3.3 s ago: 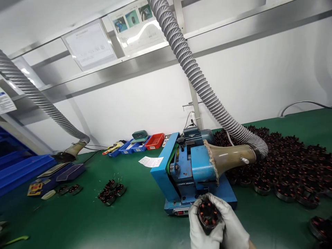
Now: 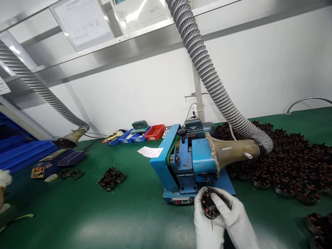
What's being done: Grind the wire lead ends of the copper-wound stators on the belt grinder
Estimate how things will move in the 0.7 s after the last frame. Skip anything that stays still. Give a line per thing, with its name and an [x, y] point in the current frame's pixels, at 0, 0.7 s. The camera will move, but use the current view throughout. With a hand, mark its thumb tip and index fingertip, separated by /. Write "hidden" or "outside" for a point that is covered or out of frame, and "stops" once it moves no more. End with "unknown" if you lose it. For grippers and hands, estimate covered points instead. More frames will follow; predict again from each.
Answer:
black copper-wound stator: [211, 204] [208, 196]
right hand: [210, 195]/[208, 191] [209, 187]/[206, 186]

